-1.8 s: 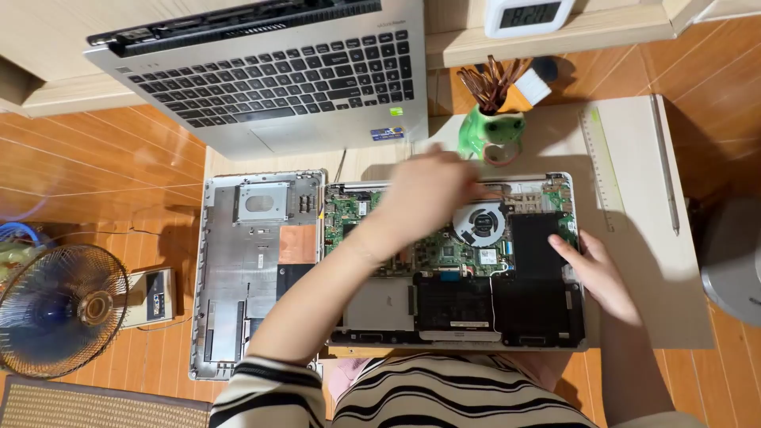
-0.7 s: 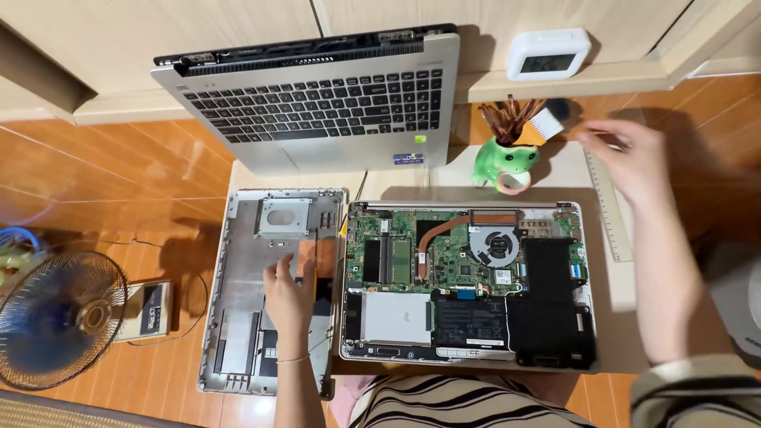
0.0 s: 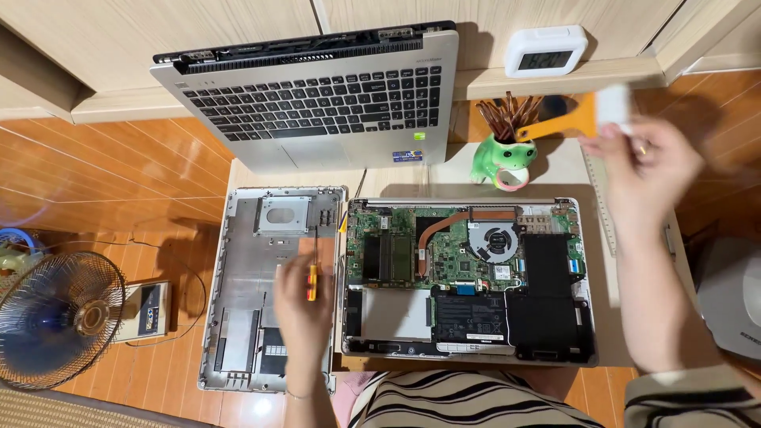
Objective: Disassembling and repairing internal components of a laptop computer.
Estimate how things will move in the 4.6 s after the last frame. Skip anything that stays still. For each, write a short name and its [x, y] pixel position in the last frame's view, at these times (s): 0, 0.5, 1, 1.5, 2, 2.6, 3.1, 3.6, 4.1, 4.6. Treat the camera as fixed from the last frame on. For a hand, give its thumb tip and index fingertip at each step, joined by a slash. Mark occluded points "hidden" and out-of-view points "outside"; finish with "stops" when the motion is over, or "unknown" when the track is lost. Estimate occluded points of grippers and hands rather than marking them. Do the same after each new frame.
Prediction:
orange brush with white bristles: [583, 117] [484, 270] [528, 197] [574, 195] [391, 199] [370, 204] [343, 215] [401, 234] [323, 243] [325, 263]
left hand: [327, 268]/[315, 253] [457, 257]/[468, 261] [539, 204]/[535, 199] [571, 196]/[570, 189] [405, 195]/[400, 195] [375, 195]/[372, 203] [340, 199]/[338, 213] [397, 218]/[395, 226] [322, 229]/[324, 243] [337, 249]/[339, 265]
right hand: [611, 128]/[614, 127] [553, 281]/[558, 268] [556, 257]/[559, 254] [555, 256]/[556, 250] [556, 256]/[557, 249] [557, 255]/[557, 250] [555, 254]/[557, 248] stops

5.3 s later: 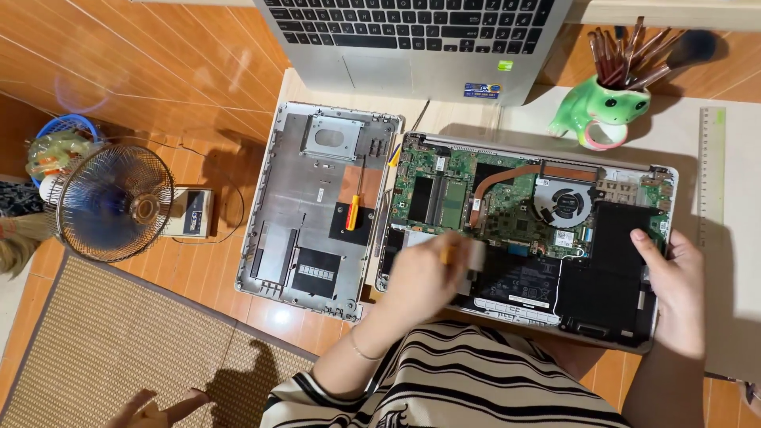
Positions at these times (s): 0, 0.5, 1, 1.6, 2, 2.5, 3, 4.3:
orange brush with white bristles: [458, 253] [378, 243] [361, 267] [533, 263] [617, 277] [653, 292] [458, 252] [638, 250]
left hand: [462, 255]/[459, 246] [380, 238]/[380, 244] [360, 263]/[365, 267] [530, 274]/[536, 262] [617, 286]/[620, 273] [680, 329]/[658, 313] [460, 251]/[444, 254] [671, 272]/[645, 252]
right hand: [636, 234]/[640, 231] [639, 233]/[643, 229] [640, 233]/[643, 228] [679, 259]/[659, 264] [665, 282]/[646, 274] [663, 277]/[649, 270] [662, 280]/[649, 278] [656, 275]/[641, 269]

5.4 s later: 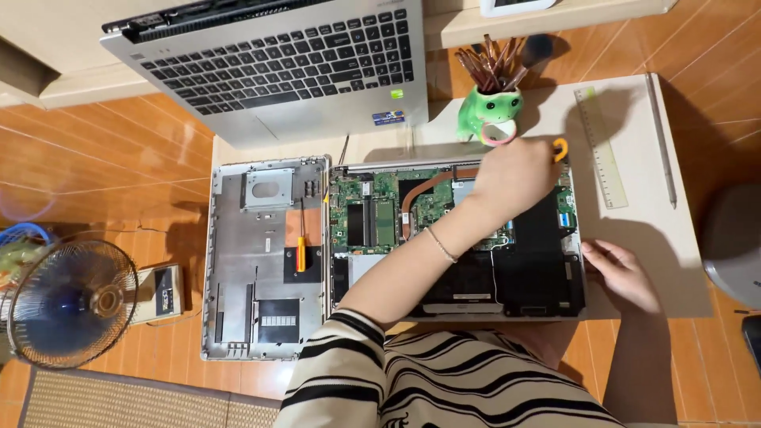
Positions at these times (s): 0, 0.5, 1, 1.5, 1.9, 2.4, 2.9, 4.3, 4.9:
orange brush with white bristles: [559, 151] [537, 123] [369, 157] [343, 192] [540, 227] [534, 63] [522, 74] stops
left hand: [545, 166]/[533, 169] [536, 143]/[525, 144] [374, 154]/[378, 152] [352, 189]/[349, 182] [470, 253]/[483, 223] [392, 257]/[384, 217] [373, 253]/[370, 241] [477, 176]/[491, 165] [490, 180]/[486, 179]
right hand: [586, 248]/[576, 243] [585, 246]/[574, 243] [587, 244]/[573, 240] [585, 247]/[579, 239] [584, 206]/[582, 194] [528, 37]/[535, 26] [526, 185]/[533, 166] [524, 195]/[585, 149] [524, 189]/[577, 147]

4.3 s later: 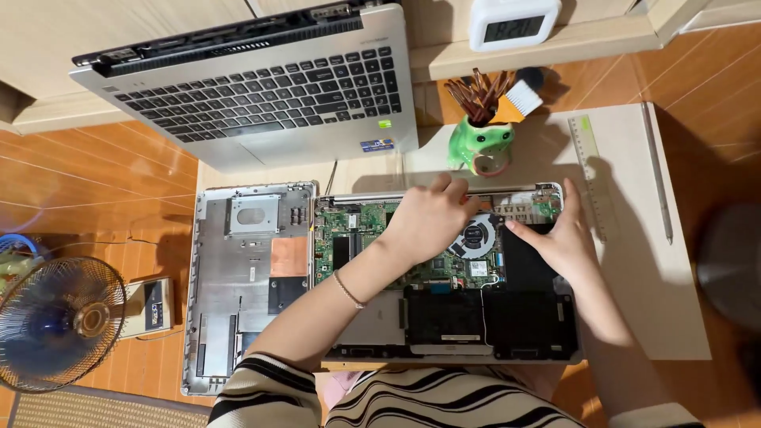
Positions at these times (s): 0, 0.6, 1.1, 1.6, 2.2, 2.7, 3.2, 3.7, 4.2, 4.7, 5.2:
left hand: [460, 211]/[475, 201] [473, 215]/[470, 214] [482, 214]/[481, 208] [534, 221]/[542, 209] [547, 208]/[550, 195] [544, 219]/[547, 203] [483, 205]/[483, 202] [447, 204]/[434, 208] [471, 201]/[473, 203] [488, 202]/[484, 200] [526, 238]/[526, 231]
right hand: [512, 225]/[573, 180] [511, 219]/[565, 178] [511, 220]/[565, 179] [519, 213]/[557, 179] [517, 204]/[532, 189] [519, 206]/[545, 181] [507, 218]/[559, 182] [530, 213]/[576, 177] [508, 216]/[535, 177] [510, 213]/[536, 175] [525, 208]/[535, 182]

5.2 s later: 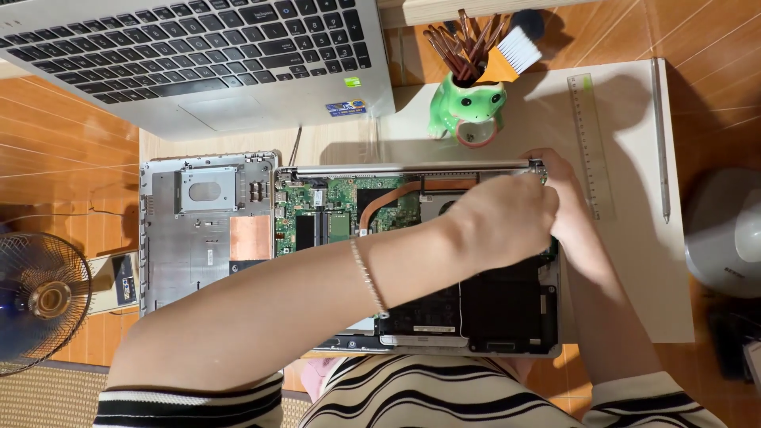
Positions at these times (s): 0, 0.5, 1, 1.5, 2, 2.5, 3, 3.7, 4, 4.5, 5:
left hand: [509, 232]/[510, 223] [521, 216]/[538, 191] [503, 204]/[504, 200] [514, 197]/[525, 184] [520, 191]/[524, 192] [516, 197]/[519, 186] [518, 191]/[526, 187] [512, 196]/[533, 175] [504, 193]/[516, 163] [507, 210]/[524, 196] [491, 197]/[494, 195]
right hand: [513, 191]/[526, 161] [521, 152]/[530, 162] [503, 176]/[516, 160] [519, 165]/[523, 166] [532, 160]/[536, 159] [505, 175]/[520, 162] [508, 173]/[516, 160] [508, 175]/[517, 160] [505, 176]/[520, 164] [503, 180]/[512, 164] [498, 186]/[519, 161]

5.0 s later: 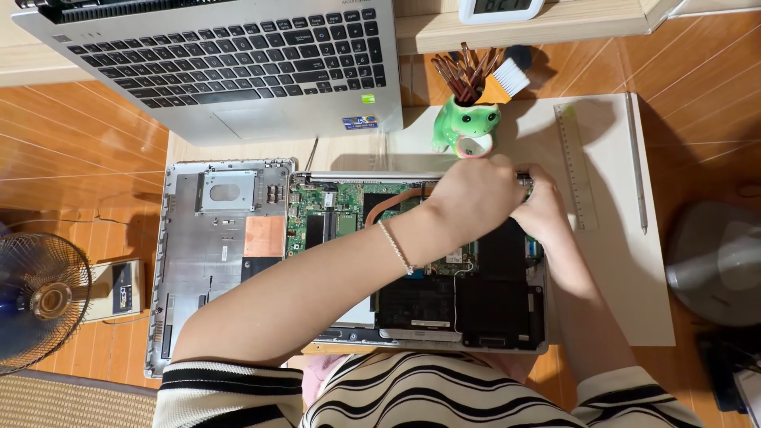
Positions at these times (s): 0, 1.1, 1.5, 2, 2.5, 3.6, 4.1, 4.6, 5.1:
metal tweezers: [312, 155] [312, 155] [312, 155] [312, 155] [283, 211] [286, 284] [404, 292] [412, 287] [445, 212]
open laptop chassis with exposed motherboard: [416, 259] [423, 256] [433, 251] [437, 254] [440, 252] [420, 255] [420, 255] [420, 255] [425, 247]
left hand: [492, 198]/[495, 196] [369, 270]/[361, 260] [287, 211]/[281, 206] [291, 215]/[296, 190] [289, 230]/[289, 219] [281, 280]/[289, 277] [394, 308]/[399, 287] [422, 296]/[423, 284] [459, 218]/[456, 206]
right hand: [497, 194]/[516, 172] [512, 203]/[536, 169] [535, 228]/[559, 200] [551, 253]/[559, 232] [555, 251]/[556, 233] [515, 264]/[526, 243] [457, 294]/[455, 286] [569, 251]/[581, 241] [545, 256]/[546, 238]

